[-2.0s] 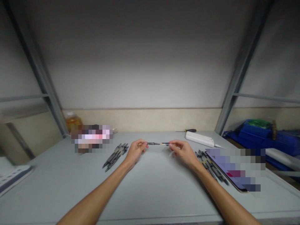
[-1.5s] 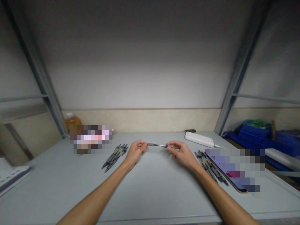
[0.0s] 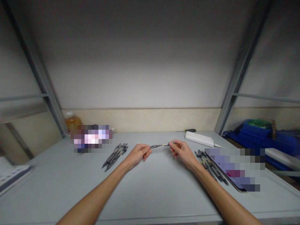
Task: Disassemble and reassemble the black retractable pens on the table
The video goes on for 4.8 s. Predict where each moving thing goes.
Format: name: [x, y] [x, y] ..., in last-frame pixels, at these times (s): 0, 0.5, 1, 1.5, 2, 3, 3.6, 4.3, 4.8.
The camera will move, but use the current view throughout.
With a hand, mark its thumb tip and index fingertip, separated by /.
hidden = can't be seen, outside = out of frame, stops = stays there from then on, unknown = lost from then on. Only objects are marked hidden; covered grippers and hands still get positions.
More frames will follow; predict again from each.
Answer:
black retractable pen: [160, 146] [162, 147] [171, 149] [176, 152] [176, 149] [173, 150] [190, 163] [197, 165] [199, 165]
left hand: [152, 146]/[151, 153] [151, 148]/[152, 154] [163, 164]/[162, 160] [158, 157]/[156, 156] [157, 157]/[156, 158] [157, 159]/[156, 159] stops
right hand: [169, 143]/[169, 146] [170, 143]/[172, 149] [177, 135]/[174, 136] [176, 132]/[180, 139] [176, 129]/[178, 138] [170, 137]/[167, 137] [183, 150]/[186, 152] [190, 152]/[189, 151] [191, 152]/[188, 150]

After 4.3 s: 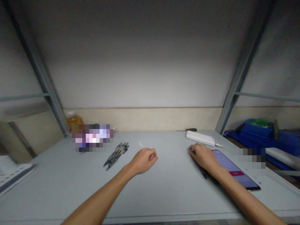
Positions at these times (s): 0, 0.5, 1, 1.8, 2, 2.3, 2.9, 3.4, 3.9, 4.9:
black retractable pen: hidden hidden hidden hidden hidden hidden [142, 149] [155, 153] [159, 151] [157, 151]
left hand: [157, 157]/[156, 159] [157, 157]/[156, 160] [156, 155]/[155, 157] [128, 148]/[131, 144] [128, 147]/[131, 145] [128, 146]/[131, 144] [142, 149]/[146, 146] [156, 153]/[156, 151] [155, 152]/[157, 153] [155, 151]/[155, 152]
right hand: [191, 151]/[190, 150] [192, 151]/[189, 149] [190, 151]/[186, 148] [164, 154]/[162, 155] [165, 154]/[162, 155] [165, 154]/[162, 155] [164, 155]/[160, 153] [160, 153]/[160, 157] [159, 155]/[159, 150] [161, 152]/[162, 153]

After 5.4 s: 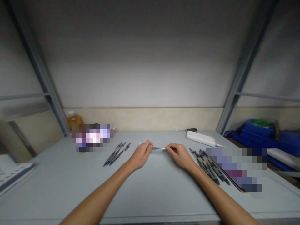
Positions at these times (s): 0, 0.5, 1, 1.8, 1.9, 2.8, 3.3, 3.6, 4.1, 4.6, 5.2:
black retractable pen: [160, 149] [160, 144] [159, 144] [160, 138] [160, 138] [159, 142] [159, 143] stops
left hand: [152, 146]/[154, 149] [150, 143]/[148, 150] [148, 140]/[148, 149] [144, 135]/[141, 146] [144, 135]/[141, 146] [148, 138]/[144, 148] [148, 139]/[145, 149] [148, 139]/[145, 149] [151, 143]/[149, 149] stops
right hand: [166, 147]/[166, 152] [168, 145]/[168, 141] [169, 143]/[168, 145] [178, 138]/[178, 136] [178, 138]/[178, 136] [172, 142]/[170, 139] [171, 143]/[170, 140] [171, 142]/[170, 141] [170, 141]/[172, 151] [169, 145]/[169, 148] [168, 145]/[168, 150]

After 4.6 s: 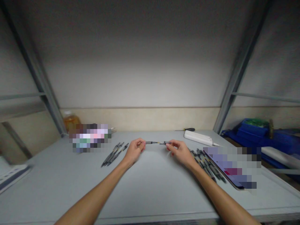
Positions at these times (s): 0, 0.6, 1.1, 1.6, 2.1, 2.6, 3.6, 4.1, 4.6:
black retractable pen: [157, 143] [156, 145] [157, 145] [157, 147] [161, 146] [163, 144] [169, 144] [176, 145] [174, 142]
left hand: [146, 141]/[145, 147] [147, 142]/[145, 149] [148, 142]/[148, 143] [148, 143]/[149, 143] [150, 146]/[154, 146] [153, 145]/[154, 146] [161, 162]/[162, 157] [152, 150]/[151, 152] [151, 151]/[150, 154]
right hand: [166, 144]/[167, 148] [165, 145]/[165, 149] [165, 145]/[164, 143] [164, 147]/[165, 153] [168, 145]/[175, 152] [170, 139]/[172, 147] [174, 136]/[173, 138] [175, 126]/[178, 134] [174, 122]/[176, 132]

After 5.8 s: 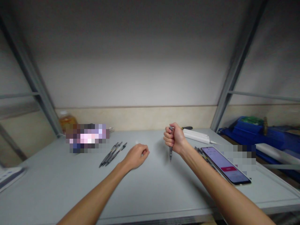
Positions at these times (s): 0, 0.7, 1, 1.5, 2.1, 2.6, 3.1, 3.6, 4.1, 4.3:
black retractable pen: [171, 143] [180, 157] [190, 160] [192, 161] stops
black retractable pen: [116, 154] [116, 154] [116, 154] [116, 154] [116, 154] [115, 158] [152, 153] [155, 149] [159, 154] [158, 155]
left hand: [149, 151]/[148, 155] [148, 152]/[148, 156] [148, 152]/[148, 156] [148, 153]/[148, 156] [132, 146]/[134, 143] [125, 147]/[128, 145] [152, 153]/[155, 151] [149, 150]/[151, 149] [157, 156]/[156, 158] [157, 156]/[156, 158]
right hand: [169, 124]/[172, 131] [173, 145]/[174, 147] [183, 149]/[186, 152] [187, 150]/[185, 147] [167, 150]/[166, 147] [162, 154]/[159, 151] [156, 157]/[153, 153] [159, 153]/[158, 149] [159, 154]/[162, 156] [159, 152]/[161, 156]

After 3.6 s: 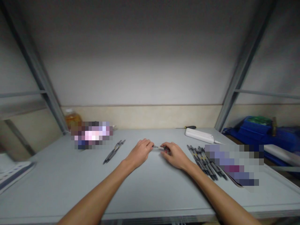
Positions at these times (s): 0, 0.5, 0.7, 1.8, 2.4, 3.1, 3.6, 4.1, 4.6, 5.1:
black retractable pen: [158, 148] [162, 152] [161, 153] [160, 150] [158, 147] [159, 144] [157, 142] [157, 142] [157, 142] [160, 140]
left hand: [152, 148]/[154, 148] [160, 154]/[159, 156] [160, 155]/[159, 156] [157, 147]/[158, 150] [153, 144]/[150, 150] [148, 138]/[144, 147] [145, 137]/[143, 146] [145, 136]/[141, 146] [145, 136]/[142, 149] [151, 142]/[149, 140]
right hand: [162, 152]/[161, 148] [162, 152]/[165, 155] [162, 151]/[164, 155] [164, 147]/[167, 150] [161, 150]/[162, 149] [165, 146]/[165, 145] [167, 144]/[166, 141] [168, 144]/[168, 143] [168, 144]/[167, 142] [170, 141]/[169, 139]

